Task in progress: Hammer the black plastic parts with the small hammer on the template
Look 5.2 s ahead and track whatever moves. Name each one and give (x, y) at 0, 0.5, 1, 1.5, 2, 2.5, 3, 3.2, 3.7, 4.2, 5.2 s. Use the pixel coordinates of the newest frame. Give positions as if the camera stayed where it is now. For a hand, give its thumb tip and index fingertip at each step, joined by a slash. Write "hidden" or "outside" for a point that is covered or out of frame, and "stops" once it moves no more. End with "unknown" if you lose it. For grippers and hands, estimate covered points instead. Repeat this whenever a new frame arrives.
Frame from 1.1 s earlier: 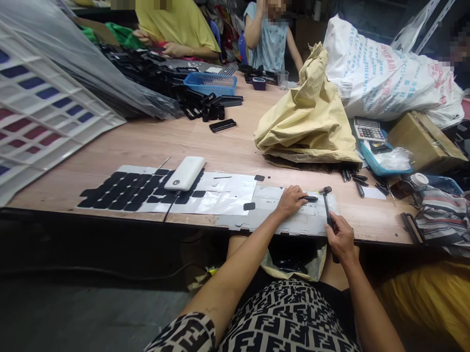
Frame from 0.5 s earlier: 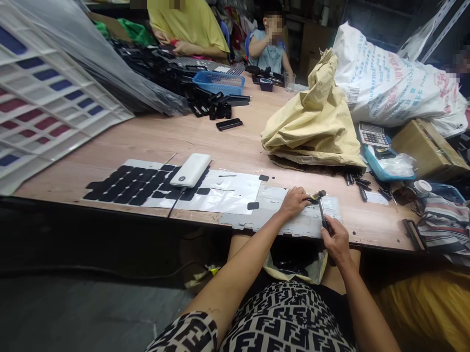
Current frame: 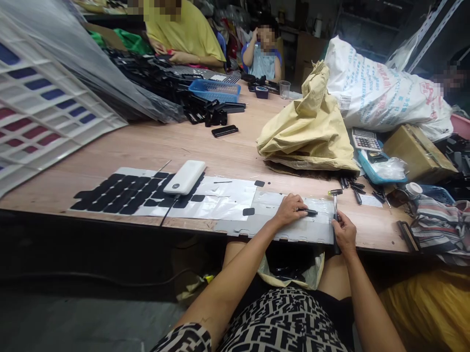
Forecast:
small hammer: (336, 216) (336, 215) (335, 215) (335, 217) (328, 221) (321, 224) (338, 215) (337, 214) (338, 214) (336, 215) (333, 220)
left hand: (306, 213)/(309, 210) (300, 250)/(301, 241) (305, 172)/(301, 172) (306, 205)/(307, 202) (305, 206)/(307, 203) (305, 205)/(307, 202) (307, 207)/(308, 204) (307, 215)/(308, 212) (306, 233)/(306, 225) (306, 171)/(303, 174) (305, 206)/(306, 202)
right hand: (334, 219)/(335, 210) (334, 219)/(336, 210) (334, 220)/(335, 211) (334, 220)/(335, 211) (328, 227)/(326, 215) (322, 231)/(319, 219) (335, 217)/(337, 208) (335, 218)/(336, 209) (335, 218)/(337, 209) (335, 218)/(336, 210) (332, 224)/(330, 214)

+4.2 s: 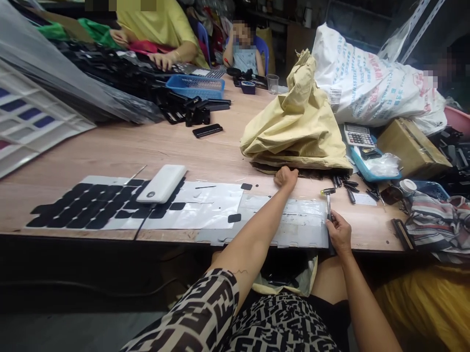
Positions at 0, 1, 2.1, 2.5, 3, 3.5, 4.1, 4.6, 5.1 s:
small hammer: (329, 216) (325, 222) (325, 219) (327, 217) (328, 216) (327, 216) (327, 216) (325, 221) (318, 231)
black plastic part: hidden (299, 205) (298, 207) (300, 218) hidden hidden hidden hidden hidden
left hand: (297, 171)/(293, 174) (296, 208)/(297, 204) (296, 209)/(297, 205) (298, 222)/(298, 217) (294, 238)/(294, 230) (282, 171)/(280, 173) (294, 208)/(296, 206) (296, 208)/(300, 204) (296, 207)/(300, 204)
right hand: (327, 220)/(329, 210) (324, 227)/(322, 216) (323, 223)/(322, 213) (326, 220)/(326, 209) (326, 220)/(327, 209) (326, 220)/(325, 210) (326, 220)/(326, 209) (324, 226)/(323, 215) (317, 237)/(314, 224)

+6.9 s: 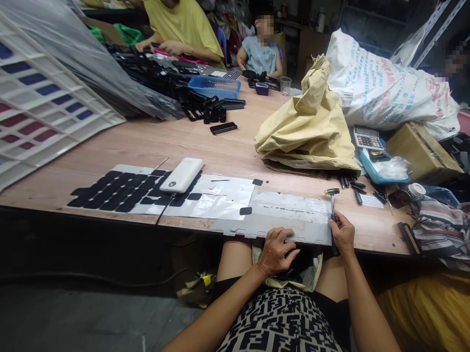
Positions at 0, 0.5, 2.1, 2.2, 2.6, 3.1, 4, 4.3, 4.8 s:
small hammer: (333, 216) (333, 216) (332, 217) (332, 218) (332, 217) (332, 216) (322, 226) (317, 225) (337, 213)
black plastic part: hidden hidden hidden hidden (311, 189) (301, 203) (305, 204) (303, 204) (309, 206)
right hand: (331, 220)/(332, 211) (331, 220)/(332, 211) (331, 221)/(331, 211) (331, 221)/(331, 211) (331, 221)/(331, 211) (331, 220)/(332, 211) (322, 231)/(320, 220) (317, 231)/(315, 219) (335, 215)/(336, 207)

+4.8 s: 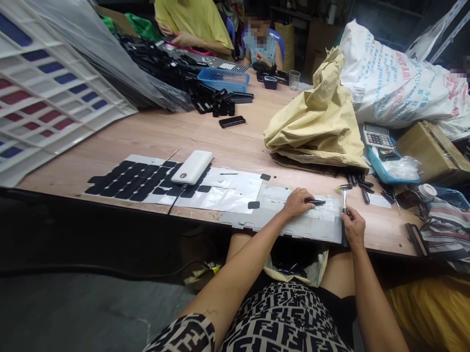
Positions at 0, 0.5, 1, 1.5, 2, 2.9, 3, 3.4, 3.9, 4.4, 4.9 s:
small hammer: (344, 211) (345, 210) (344, 210) (344, 211) (345, 211) (327, 223) (324, 224) (347, 216) stops
black plastic part: (316, 202) (309, 244) hidden hidden hidden hidden hidden hidden hidden hidden hidden
black plastic part: hidden hidden hidden (320, 175) (315, 201) (311, 200) (310, 200) (315, 201) (306, 244) hidden hidden
left hand: (313, 205)/(314, 200) (306, 247)/(307, 242) (325, 176)/(322, 174) (320, 179)/(319, 179) (314, 205)/(314, 201) (314, 204)/(314, 200) (314, 204)/(314, 200) (314, 203)/(314, 201) (304, 249)/(306, 243) (338, 187)/(335, 182) (343, 173)/(339, 174)
right hand: (342, 212)/(343, 205) (343, 212)/(343, 205) (343, 212)/(343, 205) (343, 213)/(343, 205) (343, 213)/(344, 205) (328, 230)/(325, 218) (326, 229)/(323, 218) (345, 217)/(346, 208) stops

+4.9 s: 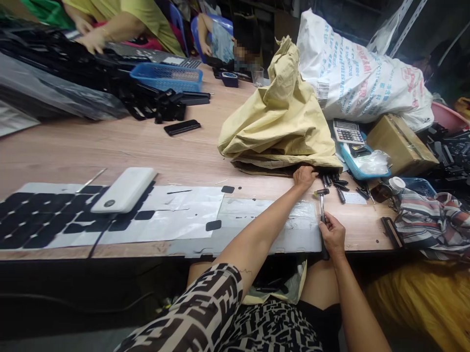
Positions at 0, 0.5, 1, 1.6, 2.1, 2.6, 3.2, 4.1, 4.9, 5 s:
small hammer: (323, 218) (324, 217) (322, 219) (306, 230) (309, 222) (319, 216) (319, 217) (320, 216) (303, 230) (304, 232)
black plastic part: hidden (288, 209) (287, 208) (288, 207) (288, 207) (286, 228) hidden hidden hidden hidden
left hand: (317, 173)/(314, 174) (283, 210)/(285, 206) (287, 210)/(288, 206) (288, 210)/(287, 206) (288, 210)/(287, 206) (286, 234)/(286, 228) (299, 203)/(298, 200) (289, 205)/(289, 202) (284, 210)/(287, 205) (284, 209)/(287, 205)
right hand: (321, 221)/(322, 212) (321, 221)/(322, 211) (320, 223)/(321, 212) (306, 236)/(303, 223) (307, 228)/(306, 216) (317, 220)/(318, 209) (317, 220)/(318, 209) (318, 219)/(319, 209) (304, 237)/(302, 224) (304, 238)/(301, 225)

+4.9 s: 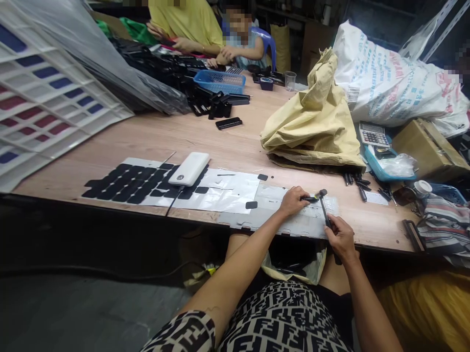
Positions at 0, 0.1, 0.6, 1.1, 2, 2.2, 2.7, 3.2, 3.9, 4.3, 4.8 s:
small hammer: (327, 220) (327, 222) (328, 217) (339, 215) (349, 213) (347, 213) (346, 213) (328, 218) (324, 217) (338, 212) (339, 212)
black plastic part: (309, 198) (309, 199) (311, 199) (308, 232) hidden hidden hidden hidden hidden hidden hidden
left hand: (308, 202)/(311, 197) (308, 202)/(311, 197) (308, 202)/(311, 198) (306, 232)/(307, 229) (351, 177)/(344, 179) (346, 181)/(341, 183) (310, 201)/(311, 198) (309, 201)/(311, 197) (309, 200)/(312, 196) (311, 205)/(312, 202) (310, 233)/(310, 225)
right hand: (327, 226)/(325, 214) (327, 226)/(325, 216) (327, 223)/(326, 212) (337, 218)/(338, 208) (347, 217)/(349, 209) (346, 217)/(348, 209) (344, 215)/(346, 207) (329, 222)/(327, 212) (325, 220)/(323, 211) (337, 215)/(337, 207) (339, 215)/(340, 208)

